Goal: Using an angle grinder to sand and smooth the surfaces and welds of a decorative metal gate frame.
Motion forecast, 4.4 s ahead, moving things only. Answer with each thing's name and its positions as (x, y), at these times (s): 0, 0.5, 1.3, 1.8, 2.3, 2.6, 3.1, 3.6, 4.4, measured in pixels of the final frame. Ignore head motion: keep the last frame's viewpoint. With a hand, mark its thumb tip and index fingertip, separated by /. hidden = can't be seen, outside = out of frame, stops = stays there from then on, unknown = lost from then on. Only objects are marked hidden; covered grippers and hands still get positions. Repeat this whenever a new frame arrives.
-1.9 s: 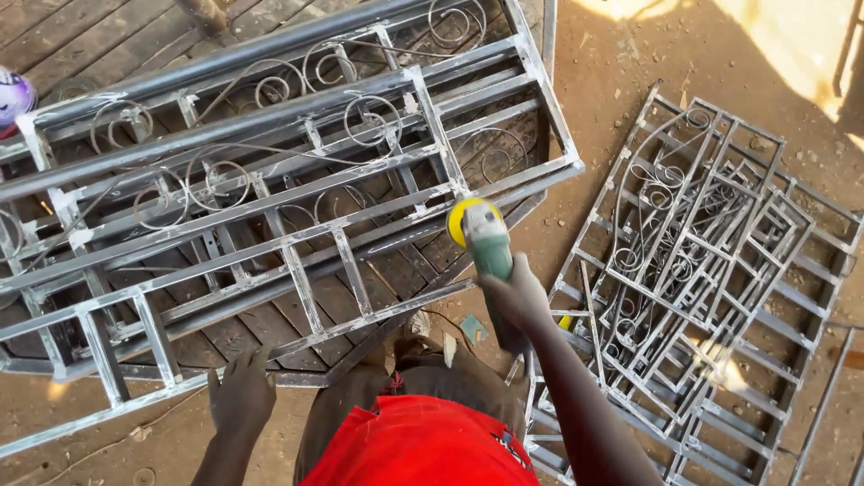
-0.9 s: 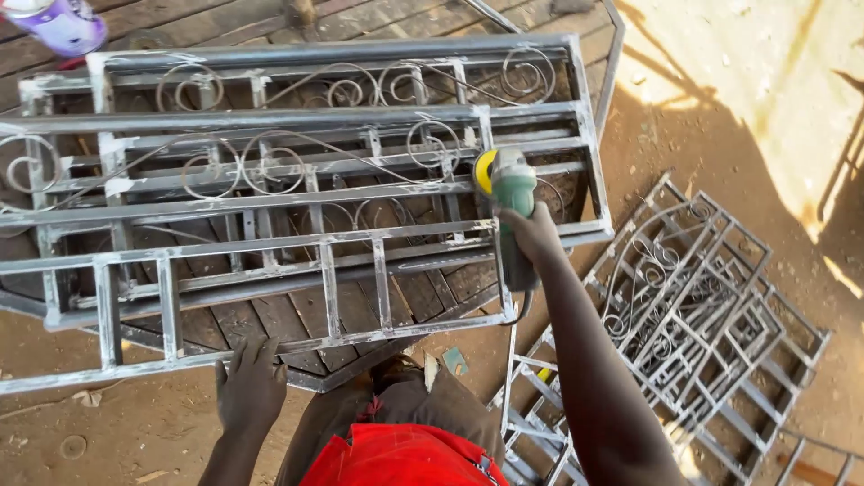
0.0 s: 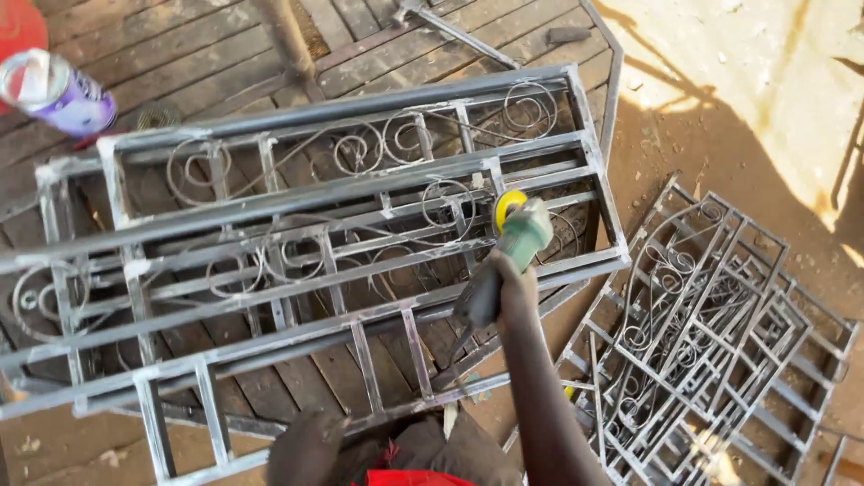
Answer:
green angle grinder with yellow disc: (513, 248) (481, 221) (481, 212) (476, 214) (500, 187) (515, 207) (449, 304) (469, 287) (513, 334)
decorative metal gate frame with scrollwork: (263, 311) (262, 283) (262, 283) (262, 283) (262, 283) (262, 283) (273, 284) (273, 294) (271, 306)
left hand: (343, 421)/(339, 426) (447, 258)/(433, 249) (384, 286)/(383, 249) (383, 288)/(383, 249) (386, 288)/(385, 250) (378, 278)/(379, 254) (406, 379)/(406, 382) (420, 386)/(426, 408) (476, 393)/(486, 411)
right hand: (489, 259)/(493, 257) (447, 218)/(476, 234) (449, 217)/(482, 224) (442, 226)/(476, 228) (469, 203)/(499, 202) (484, 225)/(512, 222) (435, 341)/(455, 318) (452, 319)/(472, 300) (498, 369)/(516, 348)

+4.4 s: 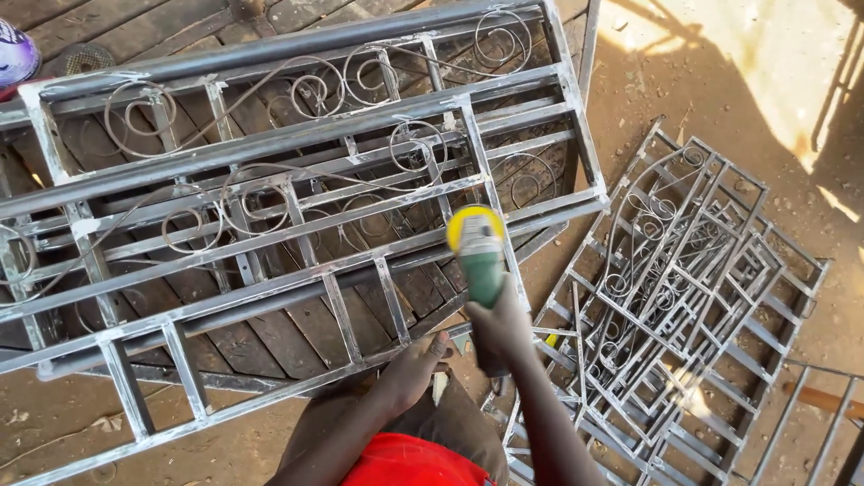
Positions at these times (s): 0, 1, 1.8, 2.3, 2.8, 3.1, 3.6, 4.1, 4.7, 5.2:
green angle grinder with yellow disc: (482, 273) (310, 337) (341, 320) (93, 354) (232, 321) (150, 334) outside (212, 314) (349, 221) (47, 228)
decorative metal gate frame with scrollwork: (223, 254) (177, 303) (113, 320) (116, 317) (87, 320) (64, 332) (85, 349) (108, 308) (183, 288) (153, 300)
left hand: (444, 332)/(457, 351) (333, 384)/(345, 374) (205, 442)/(239, 419) (142, 459)/(173, 463) (162, 441)/(198, 428) (116, 430)/(175, 404) outside (127, 400)/(161, 408) (203, 324)/(224, 334) outside
right hand: (467, 308)/(486, 287) (304, 376)/(334, 350) (313, 343)/(343, 335) (74, 400)/(119, 354) (219, 353)/(237, 340) (135, 377)/(170, 342) outside (205, 351)/(216, 346) (326, 245)/(346, 230) (35, 265)/(79, 235)

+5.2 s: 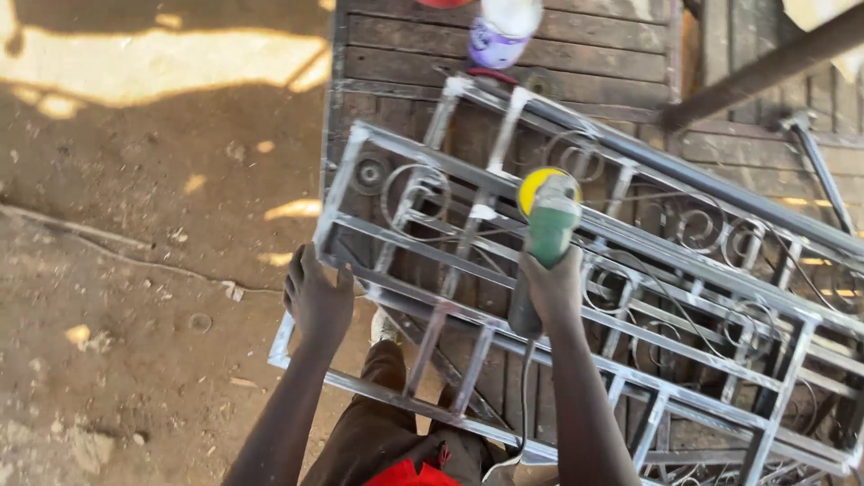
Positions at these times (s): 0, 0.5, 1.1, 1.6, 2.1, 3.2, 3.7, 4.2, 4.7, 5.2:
green angle grinder with yellow disc: (547, 238) (364, 195) (360, 186) (387, 161) (558, 247) outside outside outside outside outside
decorative metal gate frame with scrollwork: (540, 324) (510, 308) (509, 310) (504, 310) (520, 306) (632, 338) (646, 408) outside outside outside
left hand: (346, 268)/(313, 249) (304, 291)/(301, 285) (300, 293)/(304, 291) (303, 295)/(307, 303) (302, 297)/(305, 300) (615, 260)/(618, 252) (566, 360)/(544, 338) outside outside outside
right hand: (521, 258)/(554, 254) (345, 227)/(377, 205) (343, 215)/(368, 199) (359, 181)/(400, 173) (532, 262)/(556, 263) outside outside outside outside outside

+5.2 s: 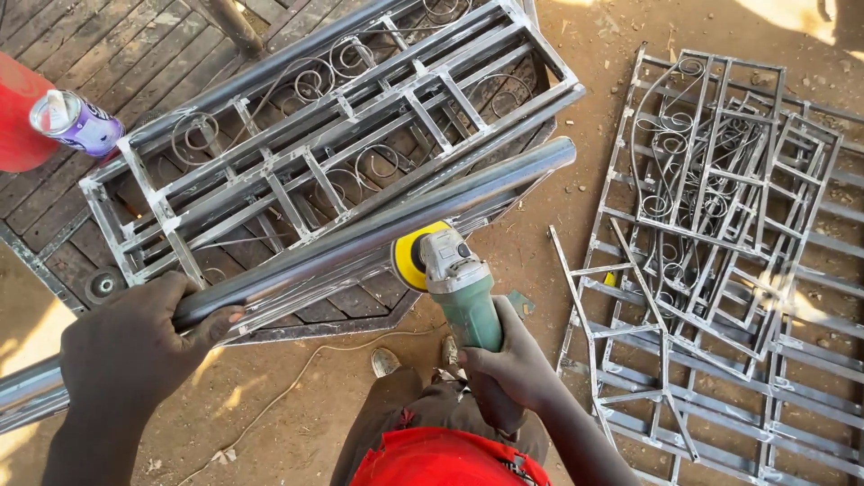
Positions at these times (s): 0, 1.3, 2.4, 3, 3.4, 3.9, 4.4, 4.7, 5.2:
green angle grinder with yellow disc: (473, 317) (508, 305) (508, 299) (508, 303) (513, 301) (504, 299) (515, 296) (510, 310) (330, 377)
decorative metal gate frame with scrollwork: (317, 277) (306, 261) (296, 268) (300, 267) (300, 265) (296, 266) (297, 269) (248, 275) (160, 313)
left hand: (235, 319)/(186, 314) (246, 288)/(188, 293) (258, 299)/(197, 298) (260, 297)/(201, 297) (258, 300)/(198, 301) (262, 300)/(199, 300) (259, 301)/(205, 294) (227, 276)/(194, 286) outside
right hand: (461, 354)/(470, 318) (494, 340)/(516, 315) (497, 335)/(516, 302) (494, 339)/(512, 313) (502, 342)/(521, 317) (494, 338)/(503, 299) (502, 335)/(518, 299) (499, 343)/(513, 314) (316, 423)/(341, 381)

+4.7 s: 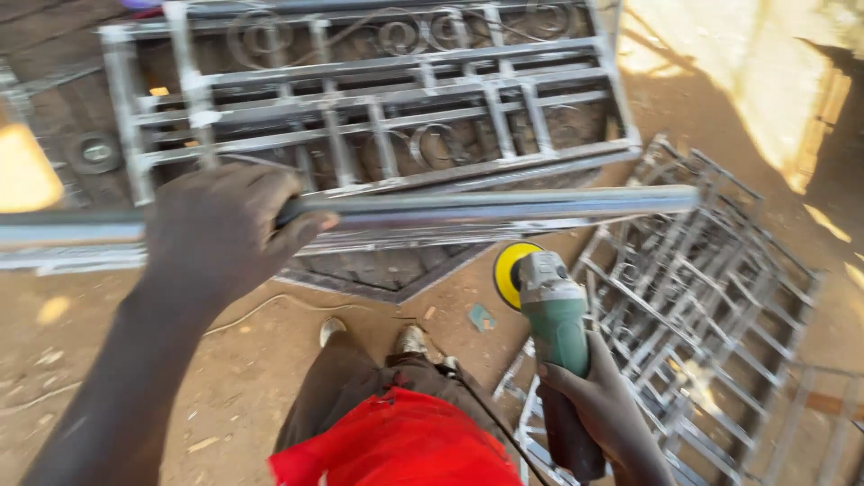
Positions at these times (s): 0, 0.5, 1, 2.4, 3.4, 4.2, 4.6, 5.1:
green angle grinder with yellow disc: (558, 340) (371, 347) (306, 352) (260, 353) (186, 345) (262, 355) (228, 354) (246, 367)
decorative metal gate frame with scrollwork: (344, 223) (217, 223) (39, 238) outside outside outside outside (14, 213)
left hand: (330, 217)/(283, 212) outside outside outside outside outside outside outside
right hand: (542, 368)/(555, 344) (347, 390)/(377, 354) (277, 382)/(318, 347) (227, 392)/(270, 358) (155, 388)/(196, 354) (230, 394)/(271, 359) (194, 396)/(240, 360) (207, 410)/(254, 374)

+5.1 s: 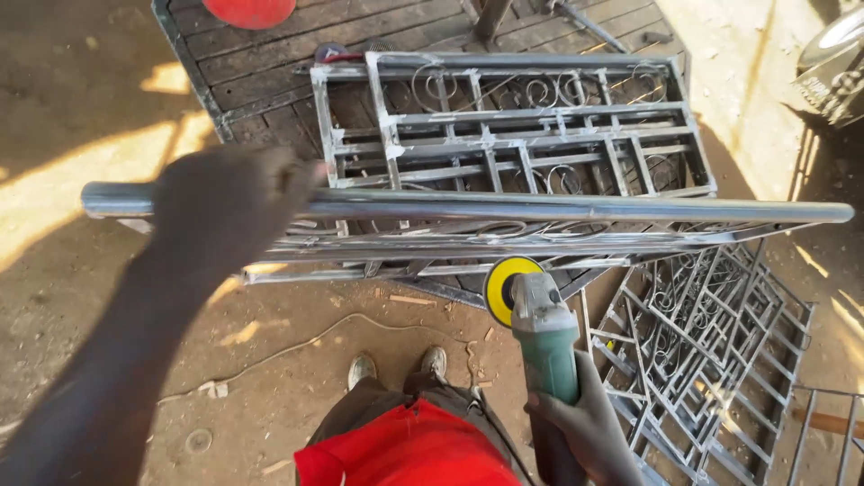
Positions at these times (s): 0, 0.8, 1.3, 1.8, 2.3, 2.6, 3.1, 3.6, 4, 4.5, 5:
green angle grinder with yellow disc: (549, 362) (693, 342) (668, 315) (847, 304) (551, 331) (419, 360) (304, 365) (410, 442) (352, 361) (316, 372) (403, 444)
decorative metal gate frame with scrollwork: (459, 232) (448, 247) (487, 236) (468, 234) (441, 233) (406, 251) (398, 287) (297, 275) (357, 283) (337, 276) (318, 263)
left hand: (326, 169)/(277, 197) (280, 193)/(255, 220) (243, 168)/(222, 208) unknown
right hand: (529, 397)/(548, 368) (642, 366)/(685, 357) (628, 345)/(664, 328) (807, 314)/(830, 310) (515, 357)/(557, 338) (377, 405)/(430, 360) (269, 447)/(320, 349) (376, 474)/(414, 447) (303, 376)/(350, 369) (284, 399)/(322, 378) (401, 435)/(387, 450)

